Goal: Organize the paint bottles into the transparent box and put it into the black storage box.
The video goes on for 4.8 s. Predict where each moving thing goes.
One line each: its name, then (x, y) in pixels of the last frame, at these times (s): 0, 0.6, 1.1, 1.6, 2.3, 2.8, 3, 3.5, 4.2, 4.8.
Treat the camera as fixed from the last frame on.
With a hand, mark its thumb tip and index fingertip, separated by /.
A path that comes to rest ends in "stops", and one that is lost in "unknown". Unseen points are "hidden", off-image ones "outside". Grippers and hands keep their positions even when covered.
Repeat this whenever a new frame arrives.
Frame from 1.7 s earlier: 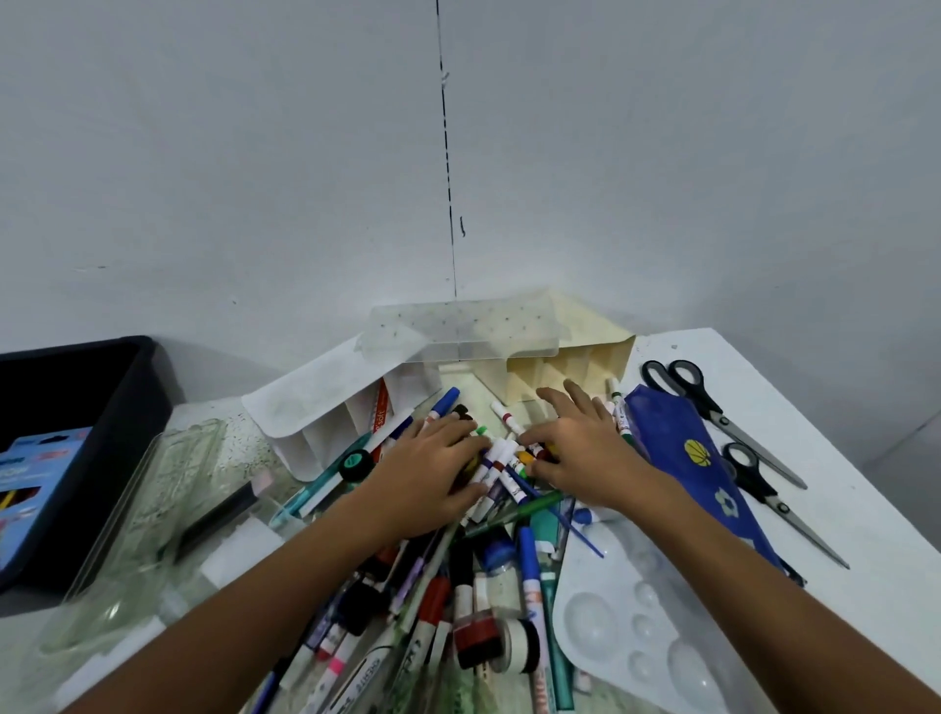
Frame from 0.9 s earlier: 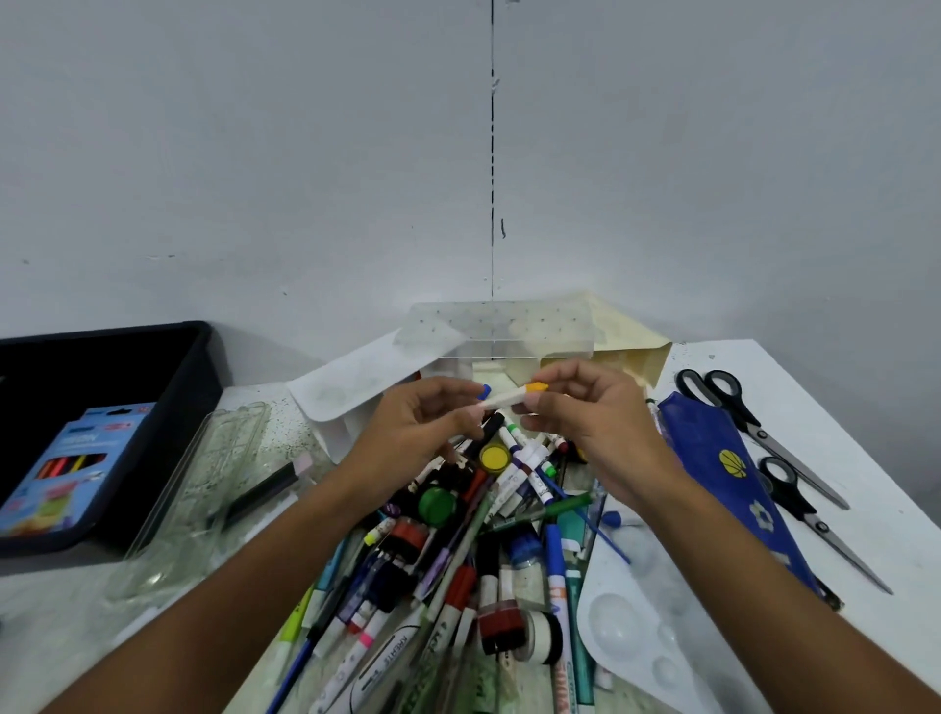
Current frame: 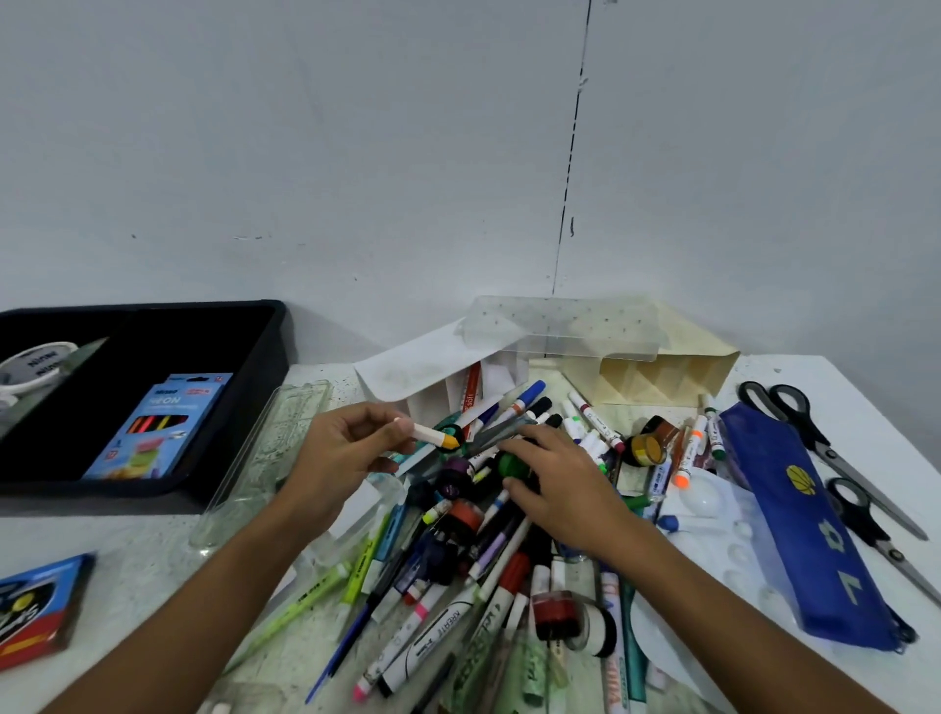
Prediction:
white paint tube with orange cap: (429, 436) (432, 469) (352, 556) (243, 672) outside outside stops
left hand: (408, 426)/(411, 424) (412, 451)/(419, 445) (348, 522)/(361, 506) outside/(201, 674) outside/(196, 709) outside outside (265, 702)/(292, 640) (447, 564)/(450, 510) (483, 542)/(486, 493)
right hand: (503, 475)/(497, 431) (504, 476)/(488, 461) (354, 559)/(361, 513) (247, 678)/(248, 627) outside/(256, 660) outside/(251, 695) outside/(246, 707) (336, 629)/(355, 624) (506, 566)/(501, 519) (503, 529)/(498, 477)

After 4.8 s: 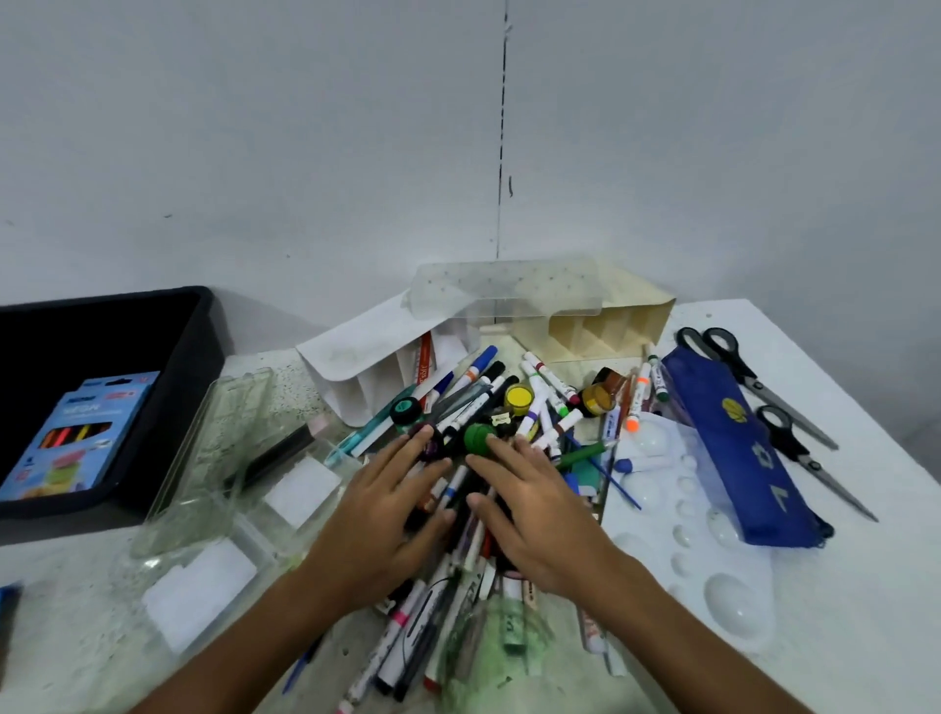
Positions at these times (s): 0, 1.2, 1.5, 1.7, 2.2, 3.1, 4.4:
white paint tube with blue cap: (641, 465) (641, 465) (638, 460) (660, 437) (404, 484) outside hidden
left hand: (452, 506)/(450, 459) (583, 528)/(585, 444) (584, 531)/(581, 449) (561, 521)/(565, 452) (311, 609)/(321, 553) outside/(195, 710) outside
right hand: (471, 490)/(461, 442) (655, 466)/(644, 448) (658, 467)/(656, 455) (676, 439)/(676, 430) (431, 461)/(418, 450) outside outside

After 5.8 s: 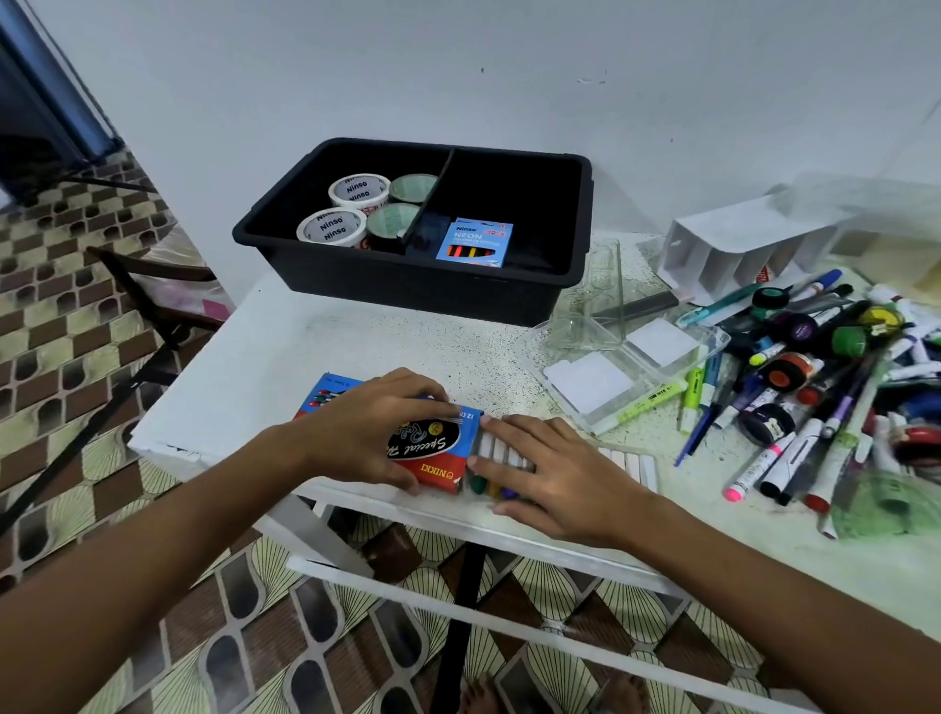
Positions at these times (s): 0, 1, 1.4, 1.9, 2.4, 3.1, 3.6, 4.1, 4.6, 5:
white paint tube with orange cap: (634, 470) hidden hidden hidden (469, 453) hidden hidden hidden hidden hidden
white paint tube with blue cap: (648, 474) hidden hidden hidden (481, 454) hidden hidden hidden hidden hidden
clear tray of paint tubes: (547, 471) (500, 453) (479, 448) (477, 447) (475, 447) hidden hidden hidden hidden hidden
blue and red watercolor box: (388, 431) (383, 428) (375, 429) (371, 425) (379, 430) (391, 439) (440, 385) (492, 305) (508, 230) (527, 264)
left hand: (425, 480)/(461, 401) (428, 477)/(452, 402) (421, 475)/(444, 400) (418, 470)/(441, 399) (428, 474)/(453, 403) (441, 491)/(458, 405) (462, 430)/(436, 347) (477, 318)/(477, 237) (501, 237)/(492, 190) (520, 266)/(515, 227)
right hand: (494, 497)/(477, 454) (487, 478)/(482, 439) (481, 481)/(472, 439) (485, 491)/(478, 444) (481, 485)/(478, 440) (482, 461)/(487, 412) (484, 378)/(495, 333) (539, 215)/(530, 194) (557, 220)/(566, 186) (553, 232)/(568, 192)

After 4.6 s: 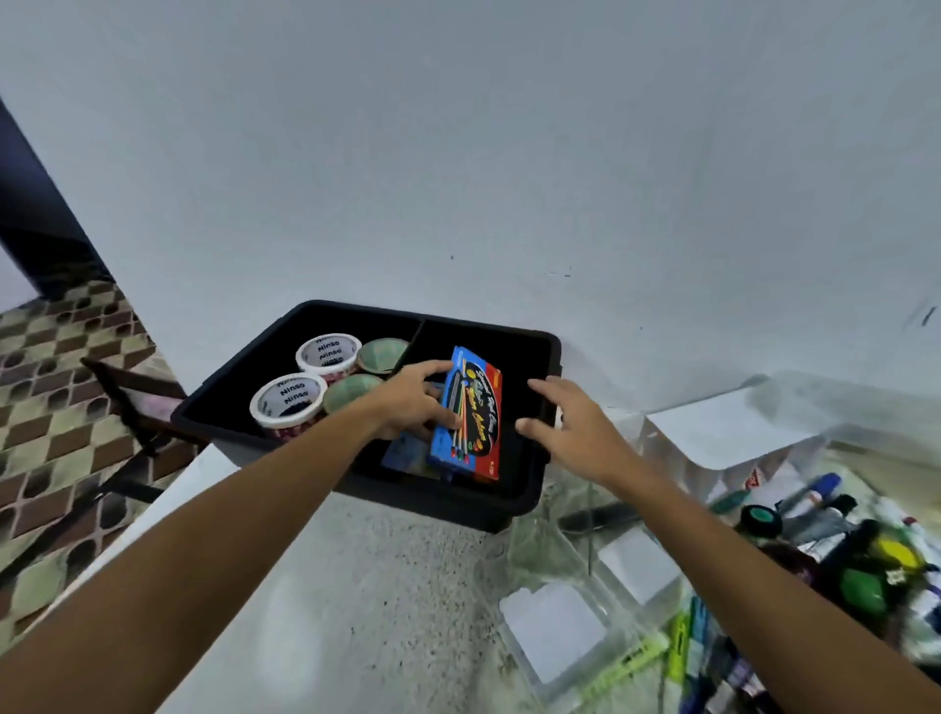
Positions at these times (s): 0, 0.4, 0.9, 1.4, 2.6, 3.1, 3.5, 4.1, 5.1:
blue and red watercolor box: (470, 414) (492, 446) (490, 440) (496, 431) stops
transparent plastic box: (853, 412) (853, 412) (853, 412) (853, 412) (918, 427) (913, 422) (757, 459) outside outside
left hand: (458, 430)/(455, 371) (480, 456)/(482, 403) (497, 451)/(491, 423) (473, 510)/(494, 438) (884, 441)/(865, 393) (835, 454)/(835, 337) (688, 493)/(690, 376) outside/(519, 658) outside/(660, 682)
right hand: (516, 420)/(529, 377) (513, 430)/(532, 382) (514, 427)/(527, 395) (501, 468)/(519, 422) outside outside/(940, 433) (836, 482)/(836, 389) outside/(614, 688) outside/(834, 656)

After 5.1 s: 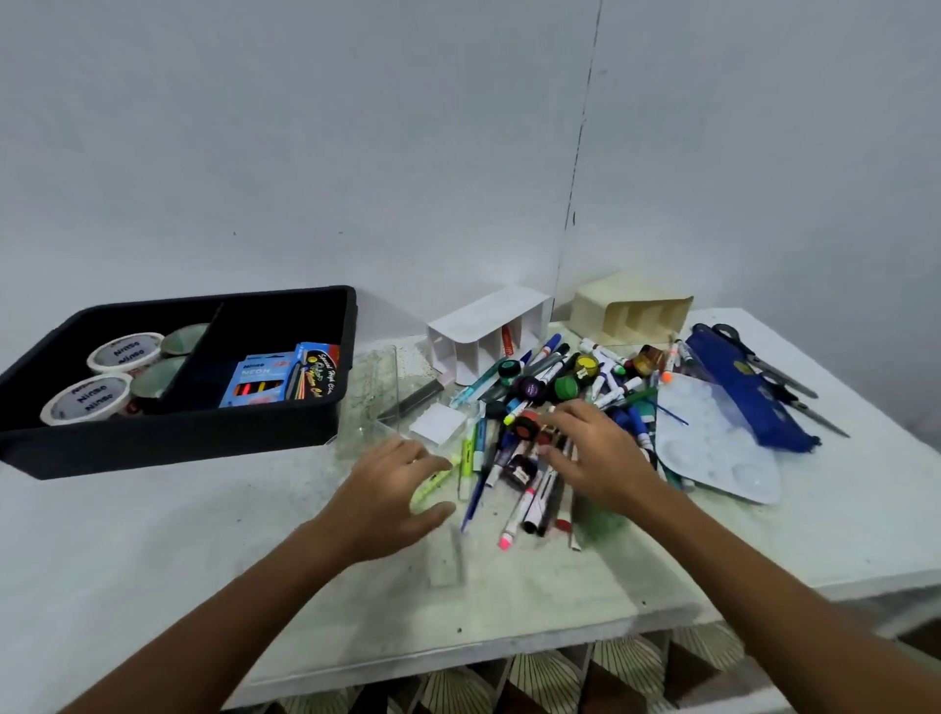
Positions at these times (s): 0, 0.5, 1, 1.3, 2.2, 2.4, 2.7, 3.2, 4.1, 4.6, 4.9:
dark blue paint bottle: (519, 471) (525, 468) (468, 461) (340, 501) (263, 563) (263, 564) (258, 563) hidden hidden hidden (262, 578)
red paint bottle: (623, 453) (624, 454) (550, 438) (416, 485) (289, 563) (293, 563) (289, 561) hidden hidden (299, 566) (299, 566)
orange paint bottle: (526, 425) (526, 425) (526, 425) (526, 425) (526, 425) (526, 425) (526, 425) (526, 425) (527, 421) (423, 449) (345, 516)
white paint bottle with black lid: (645, 462) (645, 462) (645, 462) (645, 462) (645, 462) (645, 462) (645, 462) (645, 460) (645, 457) (478, 456) (397, 509)
left hand: (456, 506)/(448, 468) (542, 470)/(529, 446) (473, 479)/(472, 439) (344, 520)/(354, 484) (267, 569)/(283, 531) (268, 567)/(284, 528) (280, 565)/(292, 519) (495, 449)/(494, 418) (534, 433)/(540, 406) (426, 465)/(435, 435) (345, 532)/(355, 497)
right hand: (540, 444)/(537, 412) (605, 462)/(611, 430) (536, 446)/(529, 417) (418, 504)/(408, 470) (295, 568)/(288, 563) (299, 566)/(292, 559) (303, 559)/(294, 551) (573, 448)/(557, 435) (633, 463)/(632, 439) (469, 474)/(461, 431) (390, 532)/(379, 491)

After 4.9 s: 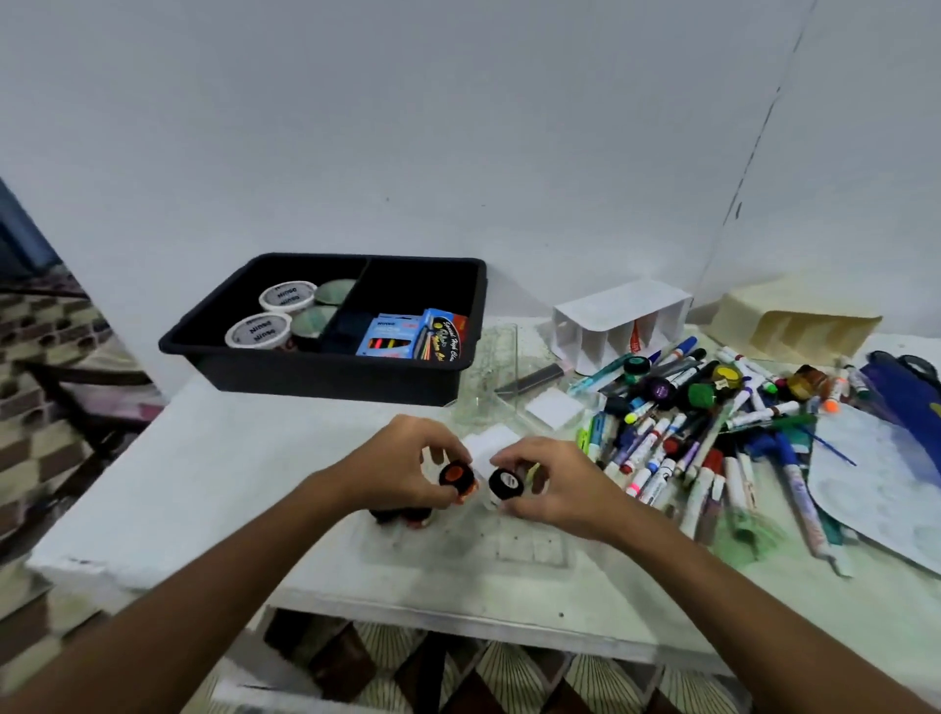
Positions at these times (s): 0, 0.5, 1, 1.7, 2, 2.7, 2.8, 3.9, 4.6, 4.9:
orange paint bottle: (457, 478) (447, 507) (448, 506) (447, 516) (446, 518) (445, 525) (440, 520) (440, 520) hidden hidden
white paint bottle with black lid: (506, 483) (483, 512) (483, 508) (481, 517) (479, 517) (478, 523) (475, 520) (475, 520) (475, 520) hidden
teal green paint bottle with black lid: (637, 368) (637, 368) (637, 368) (637, 368) (637, 368) (637, 368) (637, 368) (625, 358) (510, 509) (514, 520)
purple paint bottle: (657, 390) (657, 390) (657, 390) (657, 390) (657, 390) (657, 390) (657, 390) (661, 389) (560, 511) (555, 519)
left hand: (459, 493)/(470, 462) (450, 519)/(461, 500) (452, 520)/(460, 503) (440, 532)/(459, 506) (447, 533)/(458, 508) (475, 494)/(476, 476) (500, 473)/(498, 456) (619, 372)/(628, 354) (512, 530)/(519, 496) (513, 540)/(521, 506)
right hand: (499, 503)/(492, 462) (489, 532)/(477, 511) (486, 534)/(480, 510) (484, 542)/(480, 517) (482, 536)/(480, 518) (499, 512)/(489, 499) (533, 484)/(522, 475) (652, 395)/(646, 369) (561, 521)/(543, 488) (554, 528)/(538, 505)

